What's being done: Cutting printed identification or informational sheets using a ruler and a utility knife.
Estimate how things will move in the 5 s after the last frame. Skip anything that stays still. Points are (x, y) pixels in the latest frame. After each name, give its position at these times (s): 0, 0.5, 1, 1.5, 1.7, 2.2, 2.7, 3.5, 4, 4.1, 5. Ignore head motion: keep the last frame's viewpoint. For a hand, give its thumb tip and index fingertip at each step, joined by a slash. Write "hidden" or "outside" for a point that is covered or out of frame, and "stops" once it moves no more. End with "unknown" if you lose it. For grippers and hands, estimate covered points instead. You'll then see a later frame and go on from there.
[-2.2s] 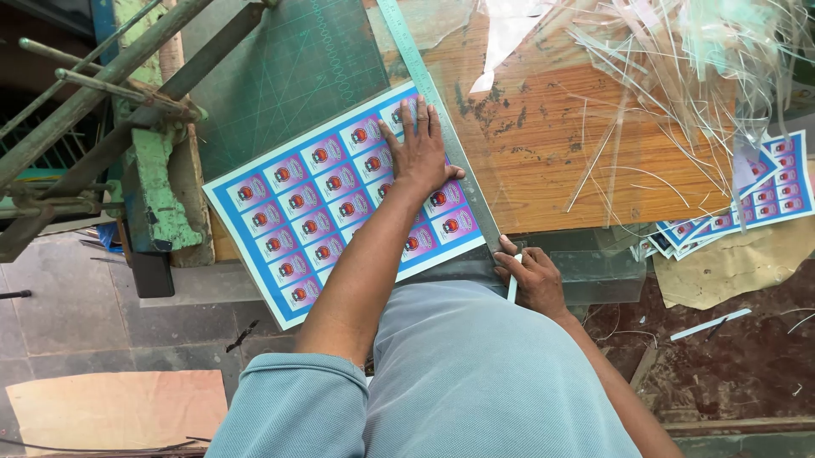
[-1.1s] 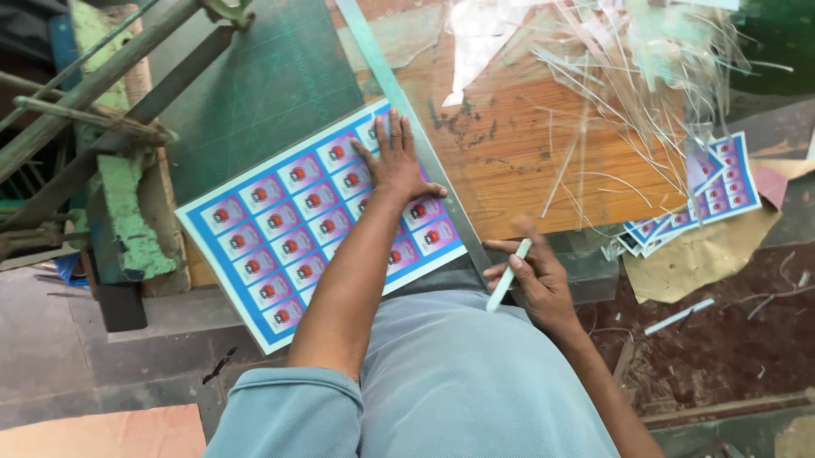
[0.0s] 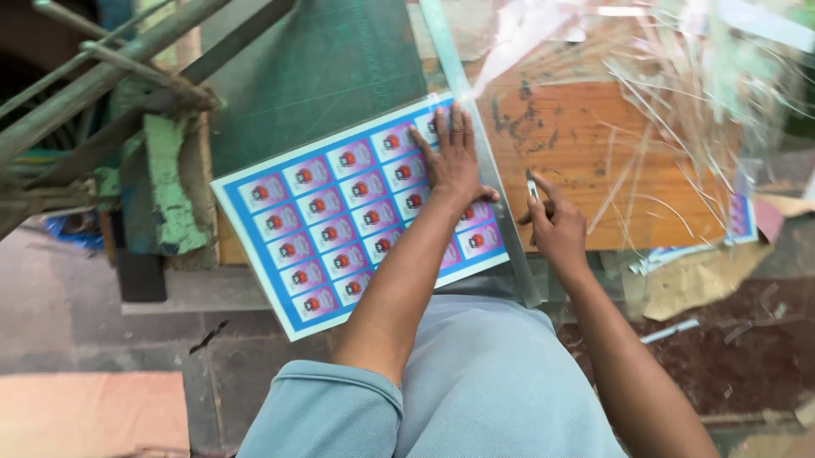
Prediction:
white utility knife: (534, 197) (476, 121) hidden hidden hidden hidden hidden (554, 263) stops
left hand: (496, 199)/(463, 108) (487, 204)/(455, 115) (487, 207)/(454, 122) (484, 206)/(456, 120) (478, 202)/(455, 122) (492, 207)/(461, 119) stops
right hand: (532, 197)/(535, 174) (475, 123)/(471, 94) (459, 117)/(459, 87) (464, 128)/(465, 104) (481, 159)/(476, 130) (514, 252)/(511, 223) (534, 304)/(530, 275) (522, 235)/(538, 241) (518, 247)/(544, 224) (517, 247)/(541, 230) (470, 114)/(487, 94)

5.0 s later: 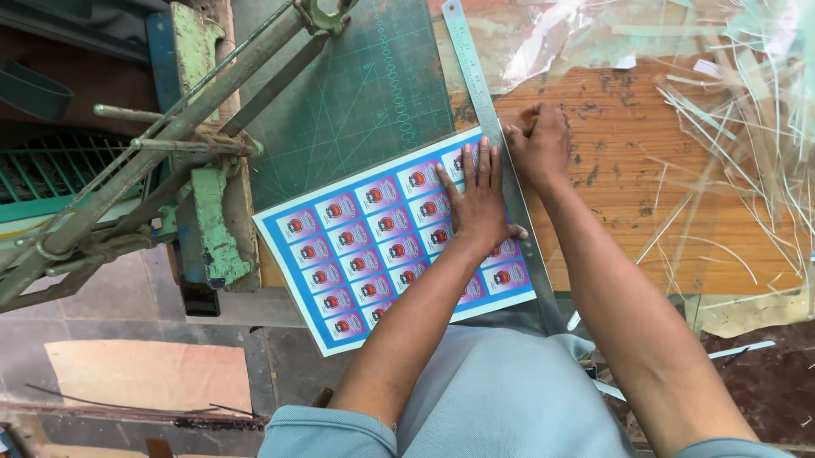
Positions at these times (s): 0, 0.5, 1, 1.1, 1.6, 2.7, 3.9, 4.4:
heap of clear plastic and paper trimmings: (751, 114) (751, 114) (751, 114) (751, 114) (751, 114) (751, 114) outside outside
left hand: (524, 240)/(493, 147) (525, 238)/(495, 147) (524, 238)/(493, 147) (524, 237)/(494, 147) (522, 239)/(492, 148) (525, 237)/(500, 141) (519, 225)/(488, 134) (494, 201)/(466, 126)
right hand: (508, 132)/(528, 111) (521, 114)/(535, 106) (518, 112)/(528, 112) (518, 114)/(528, 115) (526, 139)/(534, 139) outside outside (712, 214)/(727, 207)

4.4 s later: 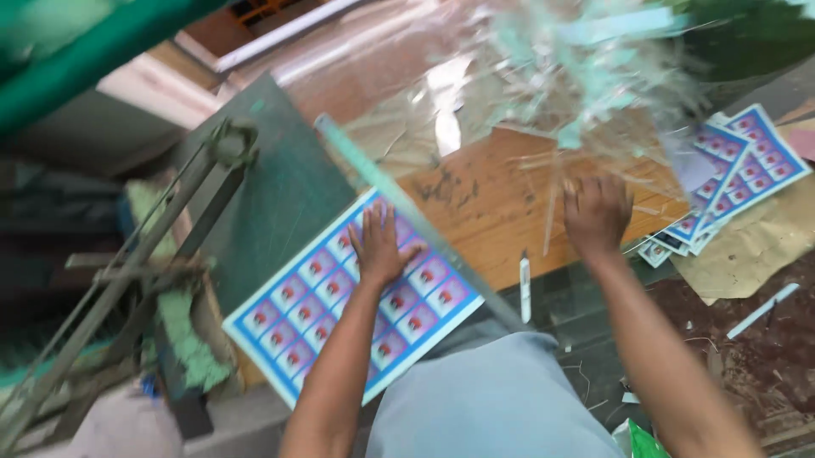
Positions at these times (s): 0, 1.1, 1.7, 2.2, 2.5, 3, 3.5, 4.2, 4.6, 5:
blue and pink printed card sheet: (354, 309) (328, 300) (358, 251) (369, 251) (346, 295) (333, 264) (382, 285) (376, 294) stops
long steel ruler: (418, 223) (445, 199) (476, 184) (492, 202) (504, 200) (512, 192) (487, 183) (436, 217) (439, 211) (433, 221)
white utility knife: (525, 288) (537, 307) (531, 318) (551, 330) (567, 334) (569, 327) (561, 329) (523, 349) stops
left hand: (424, 251)/(380, 207) (253, 308)/(237, 314) (292, 298)/(292, 300) (307, 307)/(311, 302) (275, 331)/(278, 327) (336, 357)/(321, 341) (387, 351)/(369, 336) (393, 332)/(356, 300) (448, 247)/(414, 200) (454, 253)/(415, 190)
right hand: (558, 188)/(570, 180) (519, 314)/(535, 302) (504, 311)/(515, 287) (524, 317)/(532, 297) (540, 320)/(547, 300) (543, 316)/(550, 295) (537, 318)/(542, 298) (516, 342)/(515, 317) (517, 355)/(515, 318) (510, 341)/(513, 315)

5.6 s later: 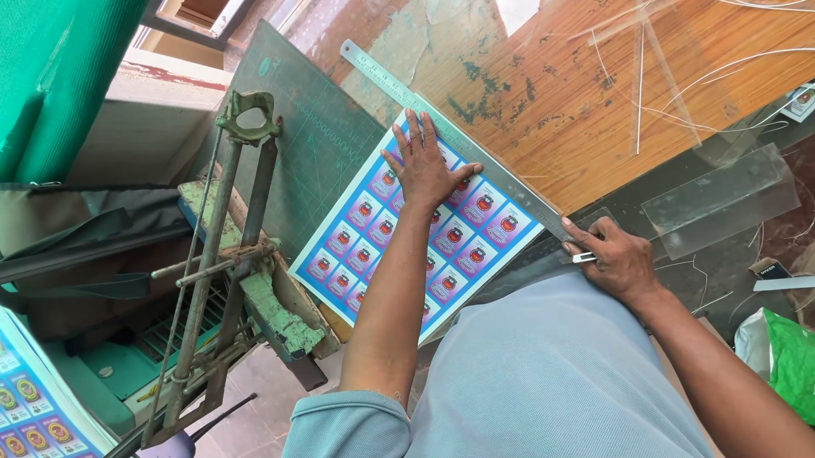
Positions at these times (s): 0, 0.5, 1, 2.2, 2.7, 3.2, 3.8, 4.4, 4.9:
white utility knife: (586, 257) (585, 257) (583, 257) (569, 193) (425, 105) hidden hidden hidden hidden
left hand: (485, 173)/(424, 115) (484, 172)/(421, 116) (484, 173)/(422, 116) (477, 172)/(404, 113) (470, 172)/(399, 117) (462, 169)/(402, 114) (461, 164)/(400, 111) (465, 168)/(395, 109) (465, 161)/(393, 101)
right hand: (564, 251)/(562, 223) (566, 250)/(561, 222) (564, 252)/(559, 224) (555, 206)/(562, 172) (438, 115)/(429, 94) (426, 121)/(412, 100) (453, 149)/(439, 126) (542, 229)/(523, 204) (555, 234)/(537, 208)

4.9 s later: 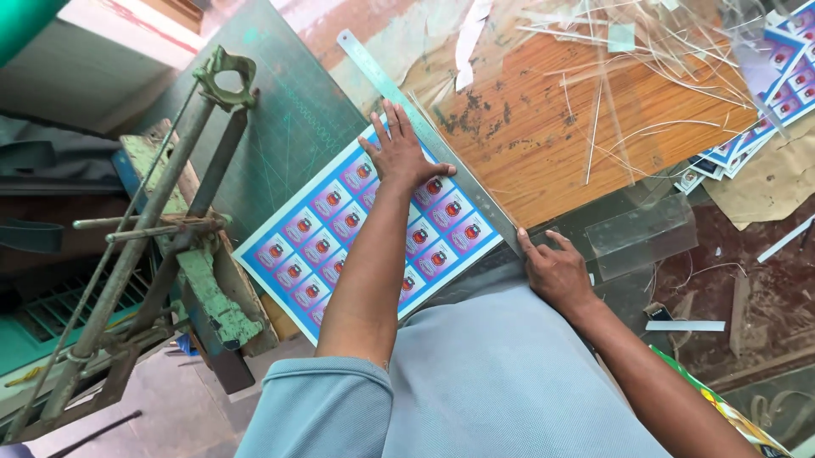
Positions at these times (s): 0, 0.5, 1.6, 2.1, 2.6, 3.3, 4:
blue and pink printed card sheet: (372, 235) (372, 235) (263, 202) (333, 206) (370, 208) (388, 218) (388, 218)
long steel ruler: (439, 149) (439, 149) (494, 179) (448, 132) (414, 152) (429, 167) (430, 163)
left hand: (454, 174)/(394, 103) (450, 176)/(393, 108) (146, 202)/(135, 195) (231, 217)/(225, 208) (288, 215)/(246, 212) (432, 170)/(381, 108) (435, 175)/(386, 107)
right hand: (531, 255)/(519, 228) (546, 270)/(536, 243) (537, 180)/(546, 176) (510, 215)/(528, 209) (470, 236)/(481, 220) (510, 278)/(517, 249) (514, 280)/(515, 257)

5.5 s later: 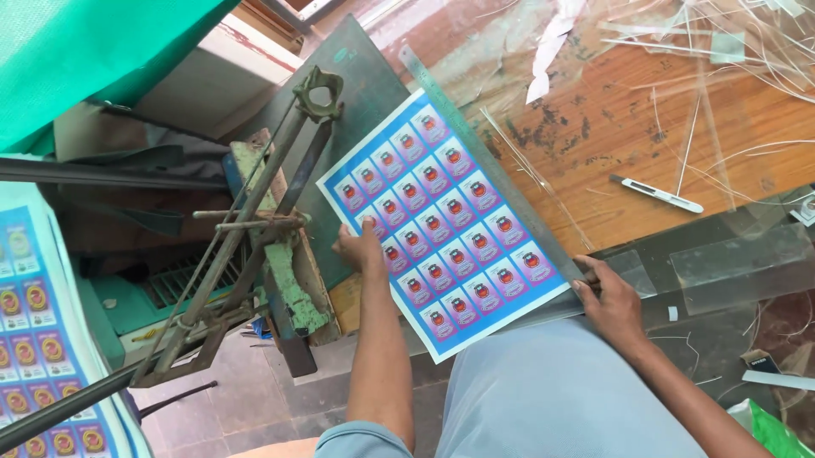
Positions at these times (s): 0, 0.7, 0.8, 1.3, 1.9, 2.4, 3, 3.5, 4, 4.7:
white utility knife: (660, 195) (660, 195) (660, 195) (660, 195) (660, 195) (660, 195) (660, 195) (660, 195) (660, 195) (552, 165)
left hand: (365, 218)/(340, 227) (407, 193)/(367, 182) (448, 182)/(408, 153) (503, 186)/(464, 120) (504, 187)/(464, 119) (503, 187)/(462, 120) (502, 186)/(462, 116) (509, 189)/(460, 117) (496, 187)/(448, 125) unknown
right hand: (574, 282)/(579, 262) (574, 287)/(578, 258) (577, 292)/(583, 262) (591, 308)/(595, 282) (592, 307)/(594, 281) (592, 308)/(594, 282) (589, 310)/(591, 284) (584, 308)/(587, 281) (613, 235)/(621, 207) (545, 167)/(556, 145)

